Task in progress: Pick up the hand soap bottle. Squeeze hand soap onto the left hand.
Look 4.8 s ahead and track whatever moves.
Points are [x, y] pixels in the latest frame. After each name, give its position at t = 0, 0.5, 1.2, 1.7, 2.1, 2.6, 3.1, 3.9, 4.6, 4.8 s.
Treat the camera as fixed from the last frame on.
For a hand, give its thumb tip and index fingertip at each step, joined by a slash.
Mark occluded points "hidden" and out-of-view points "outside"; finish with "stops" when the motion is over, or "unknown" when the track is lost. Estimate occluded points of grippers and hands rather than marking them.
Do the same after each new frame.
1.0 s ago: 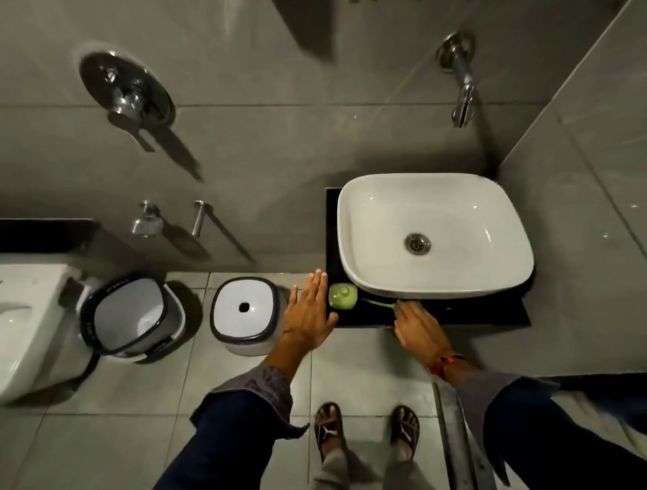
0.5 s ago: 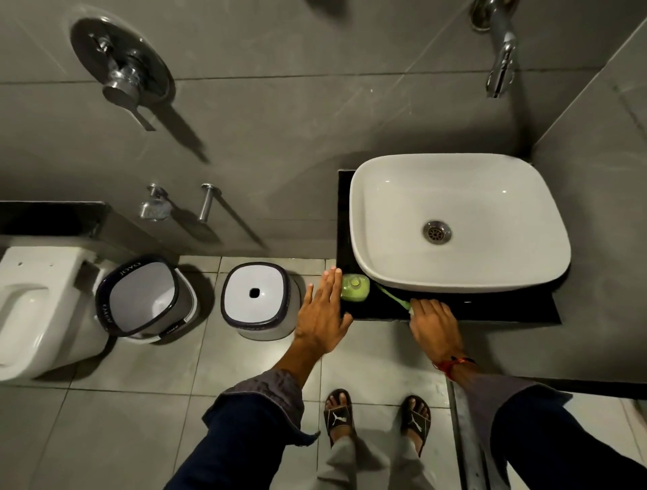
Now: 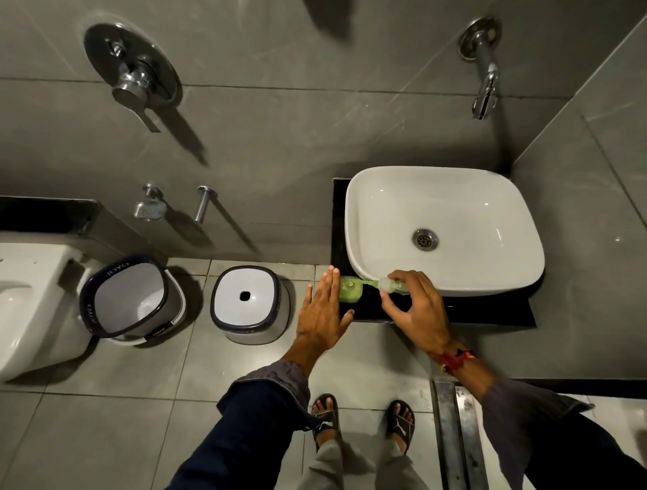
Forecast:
green soap pump with dip tube: [386, 285] [366, 270] [357, 278] [348, 283] [347, 284] [349, 280] [349, 279] [351, 280] [354, 278] [347, 282]
right hand: [386, 291]/[393, 277] [362, 277]/[368, 265] [354, 281]/[359, 272] [343, 279]/[351, 269] [343, 283]/[349, 273] [343, 283]/[359, 278] [339, 281]/[358, 281] [342, 280]/[359, 280] [342, 276]/[360, 274] [342, 282]/[342, 275]

